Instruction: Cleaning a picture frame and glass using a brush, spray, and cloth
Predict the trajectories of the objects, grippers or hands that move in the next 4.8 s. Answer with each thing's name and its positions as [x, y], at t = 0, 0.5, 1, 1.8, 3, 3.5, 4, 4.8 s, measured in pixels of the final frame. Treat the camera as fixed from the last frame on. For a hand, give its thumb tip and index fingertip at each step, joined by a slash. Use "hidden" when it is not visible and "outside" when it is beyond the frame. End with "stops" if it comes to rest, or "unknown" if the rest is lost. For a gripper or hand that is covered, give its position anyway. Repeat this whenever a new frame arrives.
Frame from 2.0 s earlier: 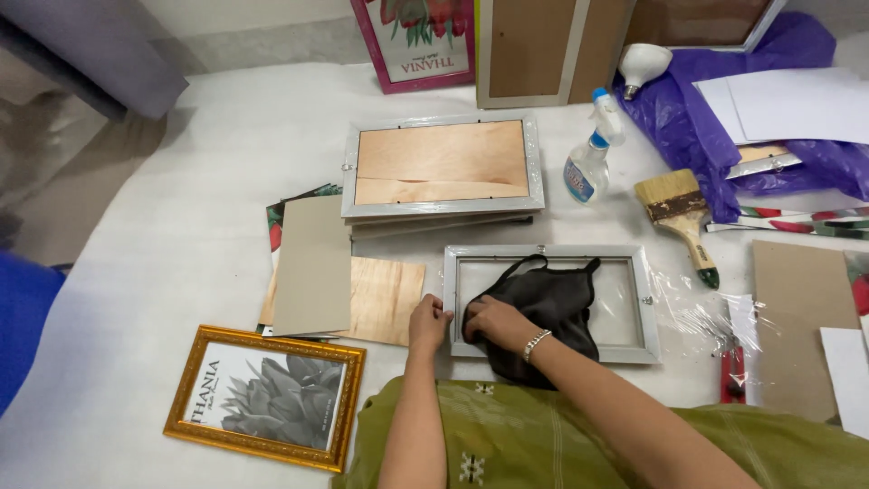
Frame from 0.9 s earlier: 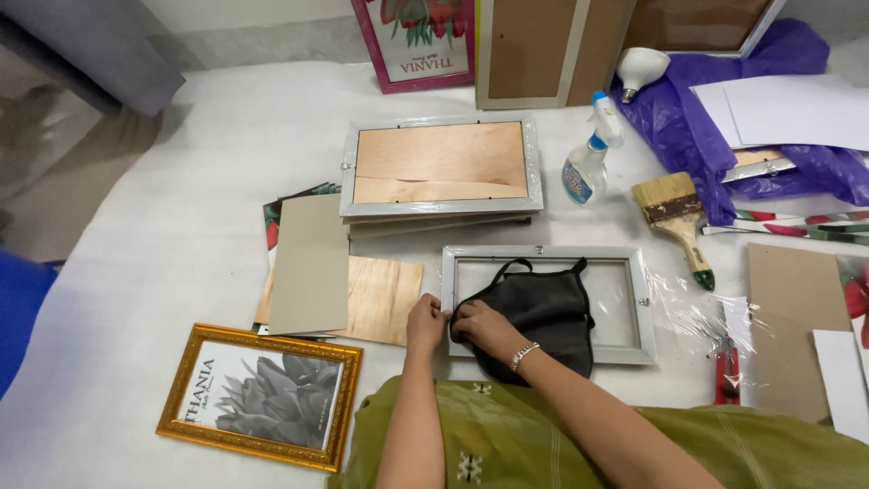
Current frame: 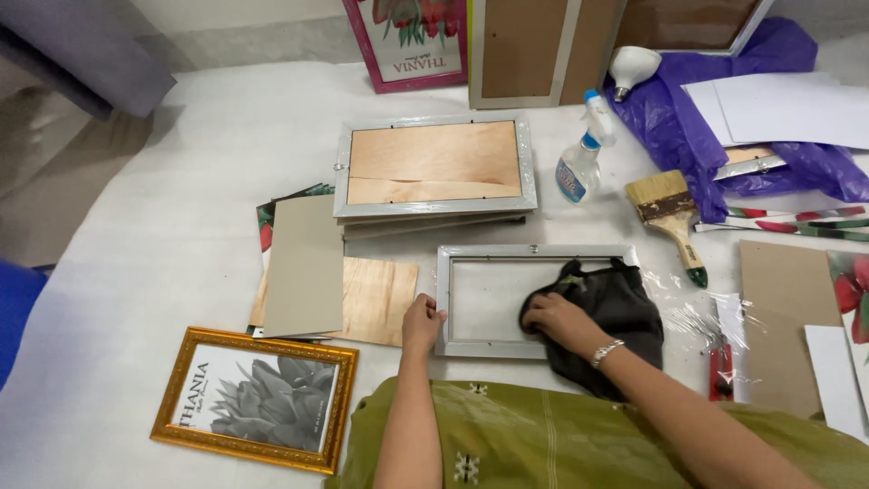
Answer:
black cloth: [600, 321] [527, 300] [526, 308] [548, 312] [577, 328] [573, 313] [576, 310] [593, 324]
right hand: [538, 324]/[531, 325] [469, 275]/[460, 272] [482, 333]/[468, 327] [499, 301]/[486, 298] [553, 340]/[550, 328] [563, 290]/[543, 270] [577, 262]/[566, 260] [598, 289]/[598, 276]

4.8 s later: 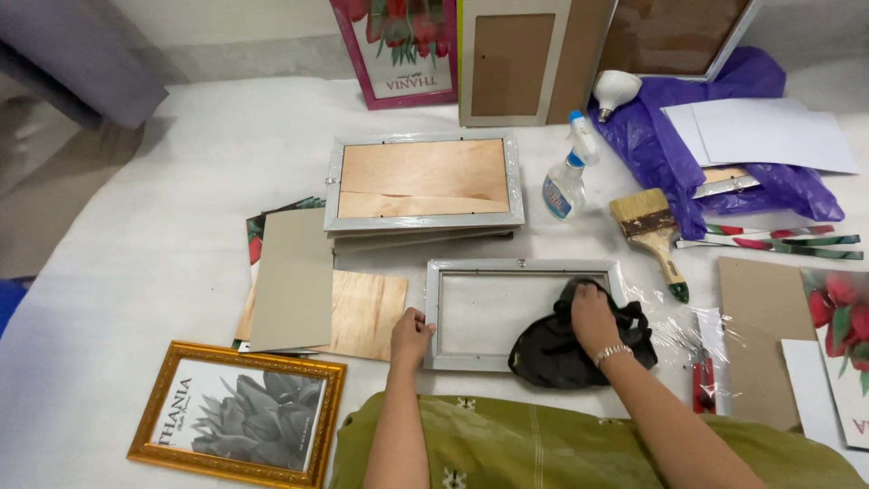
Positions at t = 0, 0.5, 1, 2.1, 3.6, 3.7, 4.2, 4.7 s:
black cloth: [578, 340] [580, 342] [577, 349] [563, 380] [582, 378] [559, 371] [555, 361] [521, 345]
right hand: [583, 305]/[583, 292] [583, 298]/[594, 274] [583, 321]/[605, 300] [548, 355]/[557, 363] [536, 358]/[533, 350] [501, 346]/[487, 332] [525, 340]/[519, 346] [449, 338]/[445, 341]

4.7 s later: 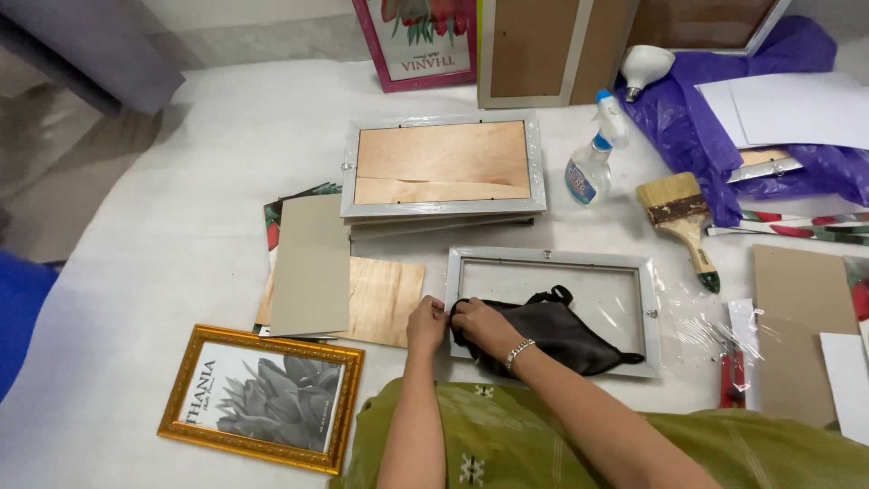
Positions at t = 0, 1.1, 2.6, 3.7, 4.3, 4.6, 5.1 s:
black cloth: [540, 334] [531, 313] [563, 327] [598, 341] [607, 343] [578, 336] [531, 327]
right hand: [466, 326]/[462, 329] [474, 269]/[462, 261] [516, 293]/[514, 270] [601, 297]/[609, 273] [611, 290]/[630, 273] [558, 287]/[571, 268] [464, 289]/[466, 268]

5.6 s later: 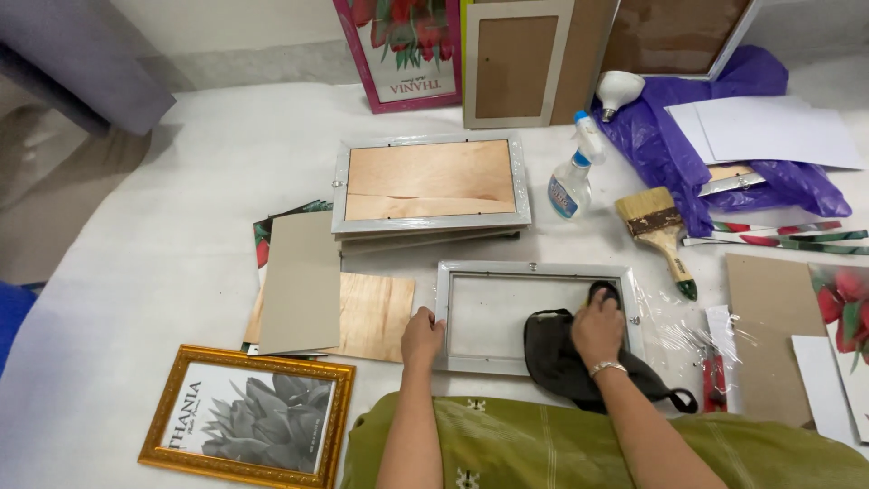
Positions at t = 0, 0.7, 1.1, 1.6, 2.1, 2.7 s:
black cloth: [589, 353] [562, 354] [533, 353] [532, 359] [524, 350] [567, 348]
right hand: [584, 309]/[602, 289] [580, 323]/[581, 304] [500, 326]/[499, 312] [547, 330]/[547, 314] [506, 333]/[499, 322] [541, 347]/[533, 332]

